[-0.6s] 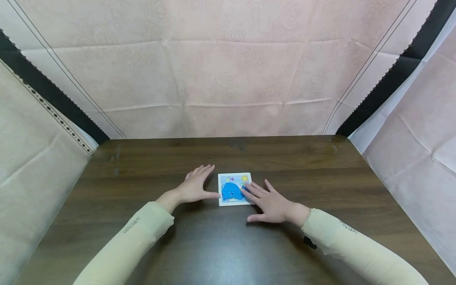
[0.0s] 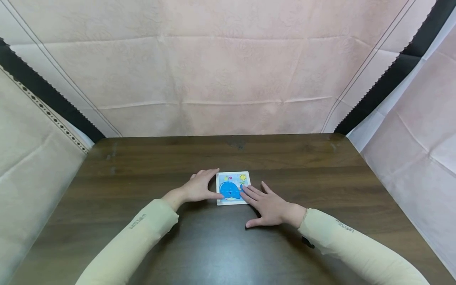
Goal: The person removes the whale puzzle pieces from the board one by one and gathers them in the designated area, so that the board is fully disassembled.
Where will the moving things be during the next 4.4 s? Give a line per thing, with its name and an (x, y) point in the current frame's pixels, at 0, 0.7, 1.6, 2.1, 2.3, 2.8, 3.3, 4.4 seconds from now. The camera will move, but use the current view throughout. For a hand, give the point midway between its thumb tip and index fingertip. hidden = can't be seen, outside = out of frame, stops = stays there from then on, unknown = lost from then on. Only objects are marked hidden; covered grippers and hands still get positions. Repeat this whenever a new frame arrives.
left hand: (220, 183) (221, 182) (219, 180) (219, 178) (219, 177) (218, 174) stops

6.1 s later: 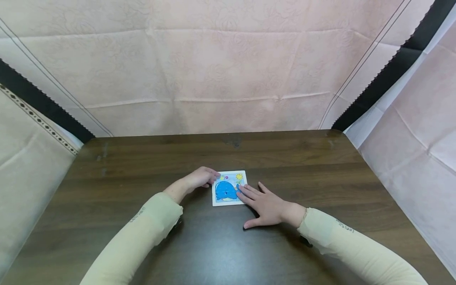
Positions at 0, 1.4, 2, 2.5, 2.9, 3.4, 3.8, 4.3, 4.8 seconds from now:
pale blue corner puzzle piece: (220, 178) (220, 178) (220, 178) (220, 178) (219, 177) (219, 177) (219, 176) (198, 163) (179, 166)
left hand: (214, 177) (211, 178) (210, 177) (214, 171) (216, 173) (216, 173) (215, 170) (193, 160) (175, 163)

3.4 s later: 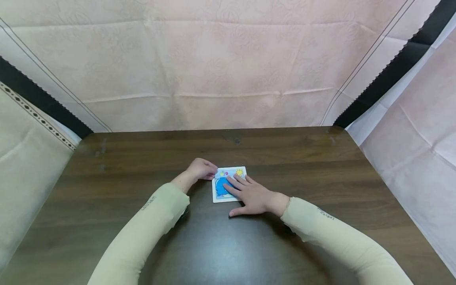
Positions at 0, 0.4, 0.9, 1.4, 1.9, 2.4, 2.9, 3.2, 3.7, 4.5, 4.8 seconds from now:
pale blue corner puzzle piece: (219, 173) (219, 173) (198, 160) (178, 163) (166, 170) (164, 173) stops
left hand: (216, 170) (215, 166) (192, 156) (174, 159) (163, 166) (161, 168) (167, 162) (190, 160) (210, 166) (220, 169) (221, 169)

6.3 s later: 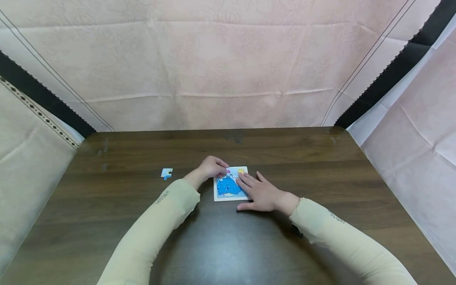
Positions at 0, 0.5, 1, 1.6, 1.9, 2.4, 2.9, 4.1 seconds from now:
puzzle piece with pink spot: (232, 172) (228, 171) (214, 163) (193, 162) (187, 165) (183, 171) (182, 171) hidden
left hand: (227, 170) (223, 167) (209, 159) (188, 158) (181, 162) (177, 168) (176, 168) (211, 159)

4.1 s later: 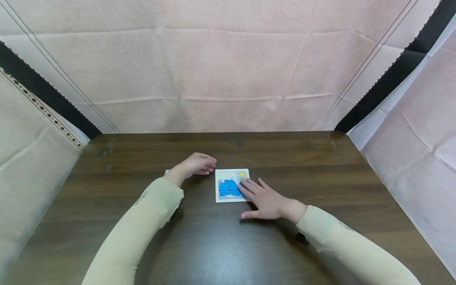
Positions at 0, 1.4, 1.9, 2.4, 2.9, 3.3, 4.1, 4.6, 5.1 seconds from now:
puzzle piece with yellow sun: (242, 175) (242, 175) (242, 175) (242, 175) (243, 175) (243, 174) (228, 165) (218, 164) (207, 167)
left hand: (214, 161) (236, 169) (237, 170) (237, 169) (239, 171) (239, 171) (225, 162) (214, 161) (202, 164)
right hand: (237, 201) (238, 210) unknown

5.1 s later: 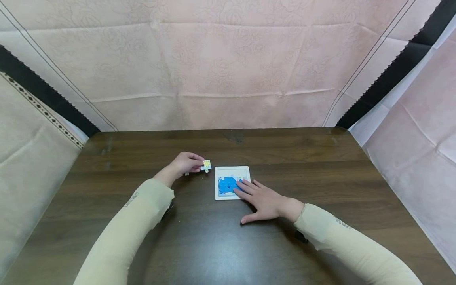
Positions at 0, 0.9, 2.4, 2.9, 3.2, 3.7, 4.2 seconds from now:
left hand: (202, 162) (194, 166) (219, 171) (221, 173) stops

